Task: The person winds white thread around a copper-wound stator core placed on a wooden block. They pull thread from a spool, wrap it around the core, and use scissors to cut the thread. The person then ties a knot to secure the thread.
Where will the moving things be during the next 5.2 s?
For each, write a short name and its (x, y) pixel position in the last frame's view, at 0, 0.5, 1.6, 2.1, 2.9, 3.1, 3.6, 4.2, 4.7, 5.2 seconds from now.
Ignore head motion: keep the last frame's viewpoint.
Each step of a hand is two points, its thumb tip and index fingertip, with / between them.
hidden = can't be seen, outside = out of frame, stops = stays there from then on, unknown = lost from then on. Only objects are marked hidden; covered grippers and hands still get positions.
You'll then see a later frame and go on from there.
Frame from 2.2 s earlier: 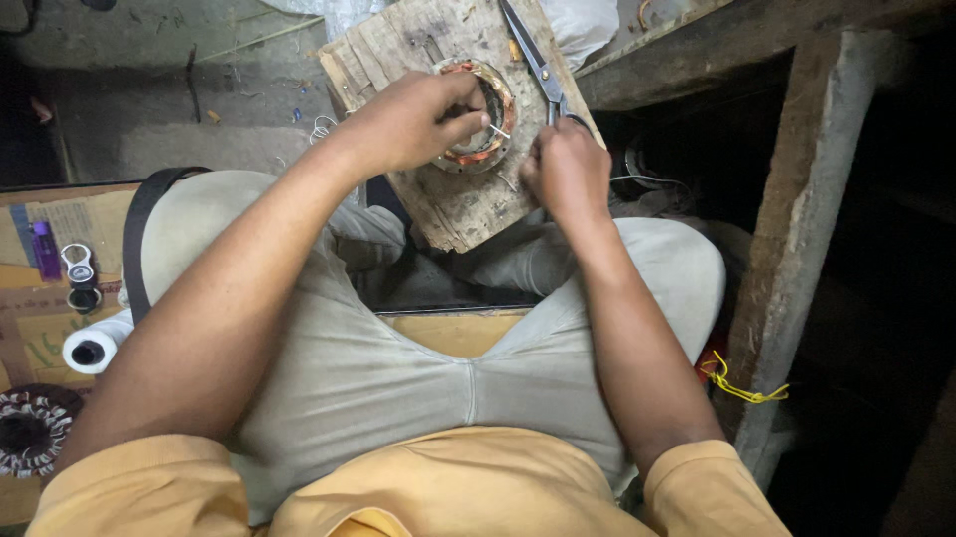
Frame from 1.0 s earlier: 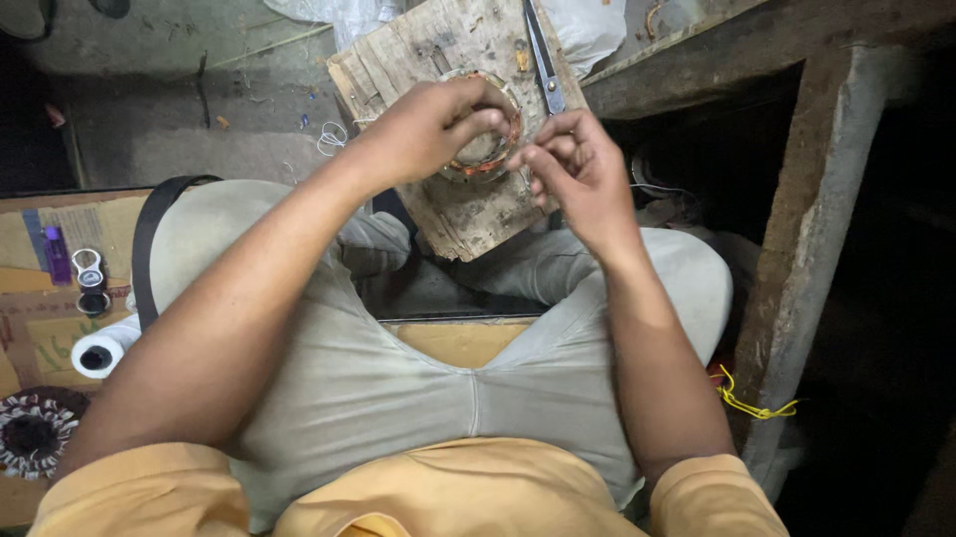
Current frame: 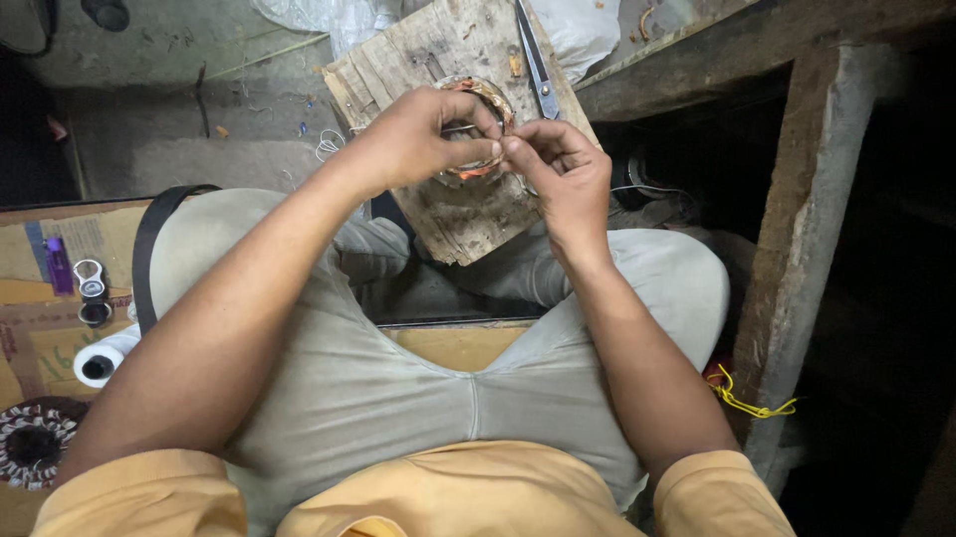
piece of white thread: (499, 134) (505, 134) (503, 144) (503, 139) (504, 148) (503, 150) (508, 98) (522, 129) (500, 136) (501, 142)
left hand: (492, 153)/(489, 142) (495, 153)/(490, 144) (492, 147)/(494, 131) (500, 151)/(491, 126) (498, 148)/(495, 117) (499, 148)/(493, 106) (499, 106)/(496, 74) (508, 129)/(513, 130) (516, 172)/(513, 149) (518, 157)/(511, 154)
right hand: (511, 143)/(515, 133) (536, 133)/(529, 125) (502, 157)/(509, 144) (505, 153)/(505, 146) (504, 153)/(503, 147) (516, 149)/(516, 149) (538, 128)/(541, 130) (531, 130)/(529, 129) (521, 152)/(536, 141) (519, 152)/(535, 140)

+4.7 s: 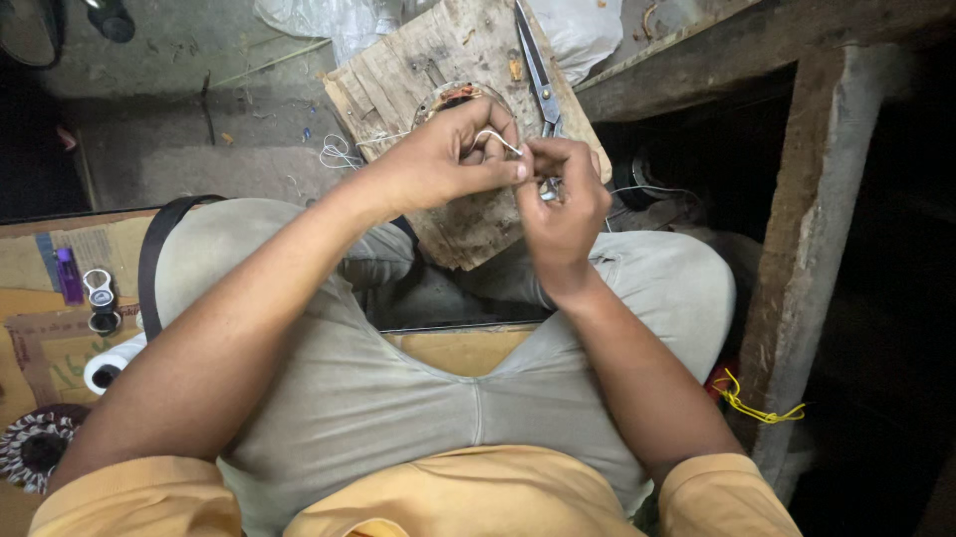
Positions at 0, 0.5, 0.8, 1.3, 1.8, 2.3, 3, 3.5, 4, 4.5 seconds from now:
piece of white thread: (502, 139) (502, 145) (520, 132) (509, 135) (497, 133) (495, 145) (491, 156) (491, 167) (513, 128) (509, 128)
left hand: (518, 175)/(515, 151) (521, 160)/(513, 156) (511, 137)/(494, 122) (506, 127)/(495, 118) (496, 113)/(479, 106) (486, 132)/(478, 137) (500, 142)/(494, 127) (512, 150)/(499, 130) (508, 150)/(500, 117) (506, 154)/(500, 137)
right hand: (523, 154)/(539, 143) (521, 155)/(537, 142) (522, 148)/(535, 128) (526, 139)/(534, 128) (521, 143)/(528, 136) (515, 156)/(526, 141) (502, 162)/(506, 155) (505, 176)/(510, 161) (520, 145)/(525, 143) (520, 150)/(531, 145)

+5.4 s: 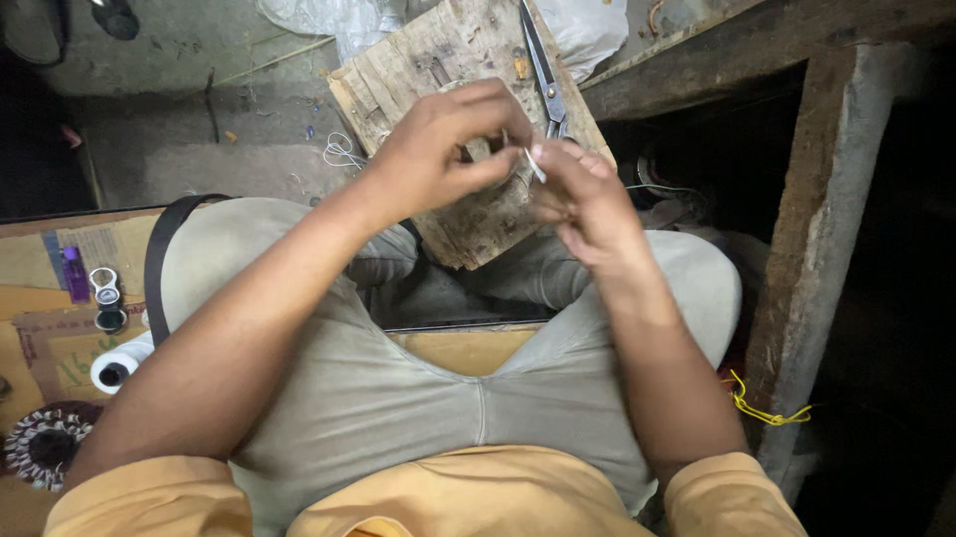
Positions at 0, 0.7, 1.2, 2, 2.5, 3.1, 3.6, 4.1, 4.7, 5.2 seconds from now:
piece of white thread: (533, 164) (514, 161) (497, 148) (496, 141) (499, 144) (504, 136) (508, 131) (494, 130) (500, 135) (517, 137)
left hand: (509, 158)/(515, 139) (510, 164)/(519, 134) (499, 145)/(505, 128) (487, 138)/(480, 129) (488, 150)/(489, 138) (492, 143)/(494, 136) (490, 144)/(491, 136) (496, 140)/(486, 121) (494, 134)/(492, 124) (508, 136)/(510, 136)
right hand: (539, 153)/(545, 163) (532, 149)/(527, 146) (526, 151)/(525, 149) (521, 150)/(526, 147) (525, 150)/(534, 144) (535, 143)/(530, 124) (540, 151)/(518, 120) (508, 147)/(507, 141) (508, 148)/(512, 137) (519, 144)/(523, 129)

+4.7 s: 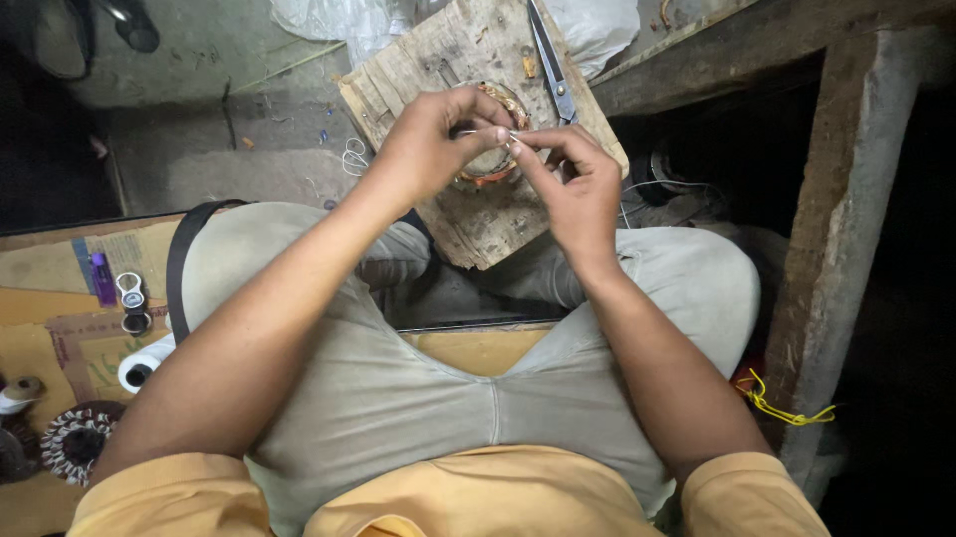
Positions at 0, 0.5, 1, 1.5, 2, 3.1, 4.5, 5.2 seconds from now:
left hand: (504, 136)/(501, 126) (517, 138)/(519, 138) (502, 139)/(510, 155) (508, 146)/(516, 155) (506, 139)/(514, 140) (518, 154)/(514, 134) (517, 156)/(511, 135) (513, 161)/(509, 135)
right hand: (518, 150)/(521, 139) (529, 146)/(532, 131) (517, 148)/(532, 130) (520, 153)/(523, 138) (525, 146)/(525, 137) (528, 152)/(525, 142) (541, 143)/(556, 98) (545, 143)/(555, 108)

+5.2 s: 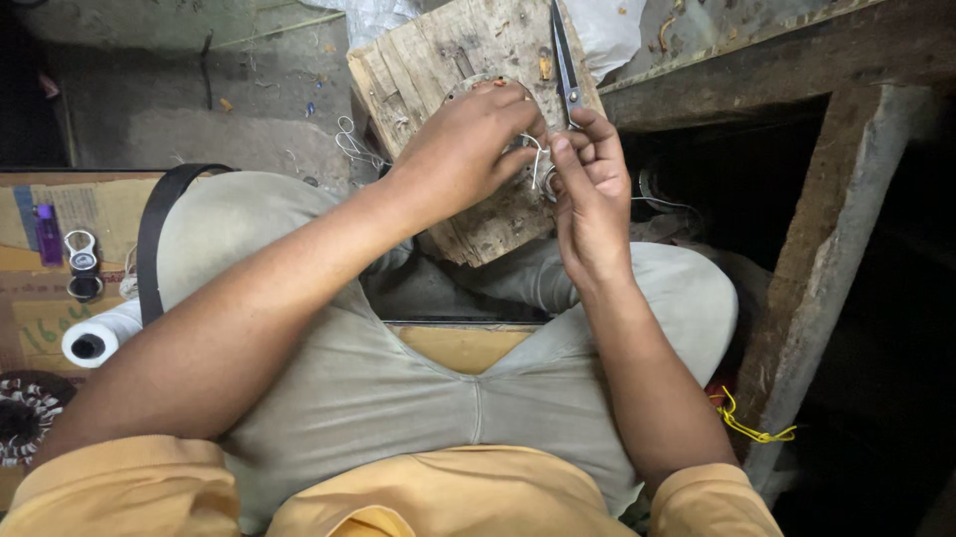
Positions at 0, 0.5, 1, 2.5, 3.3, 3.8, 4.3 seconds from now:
right hand: (562, 143)/(574, 109) (547, 153)/(570, 106) (543, 157)/(566, 110) (546, 144)/(549, 106) (546, 149)/(555, 102) (558, 143)/(552, 118) (528, 164)/(532, 142)

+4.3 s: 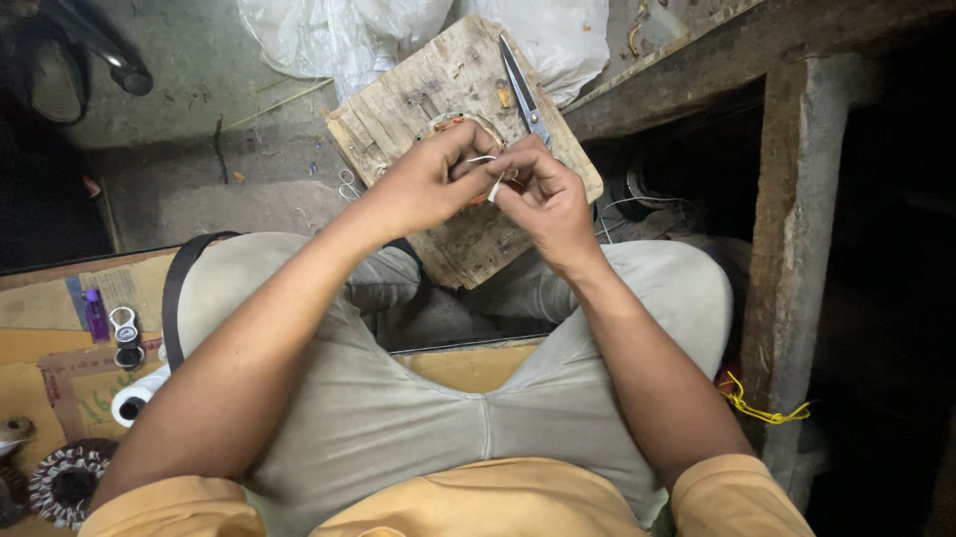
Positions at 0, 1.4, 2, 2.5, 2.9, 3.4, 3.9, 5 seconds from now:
piece of white thread: (493, 173) (494, 175) (502, 164) (505, 148) (501, 151) (511, 155) (498, 159) (511, 151)
left hand: (493, 176)/(491, 164) (475, 158)/(481, 168) (490, 177)/(486, 155) (500, 157)/(494, 155) (494, 156)/(484, 147) (495, 165)/(496, 148) (499, 161)/(504, 169) (490, 139)/(489, 143)
right hand: (493, 189)/(491, 169) (490, 199)/(480, 182) (504, 175)/(497, 165) (510, 162)/(507, 146) (511, 163)/(510, 155) (518, 157)/(523, 156) (510, 165)/(518, 155) (531, 160)/(538, 151)

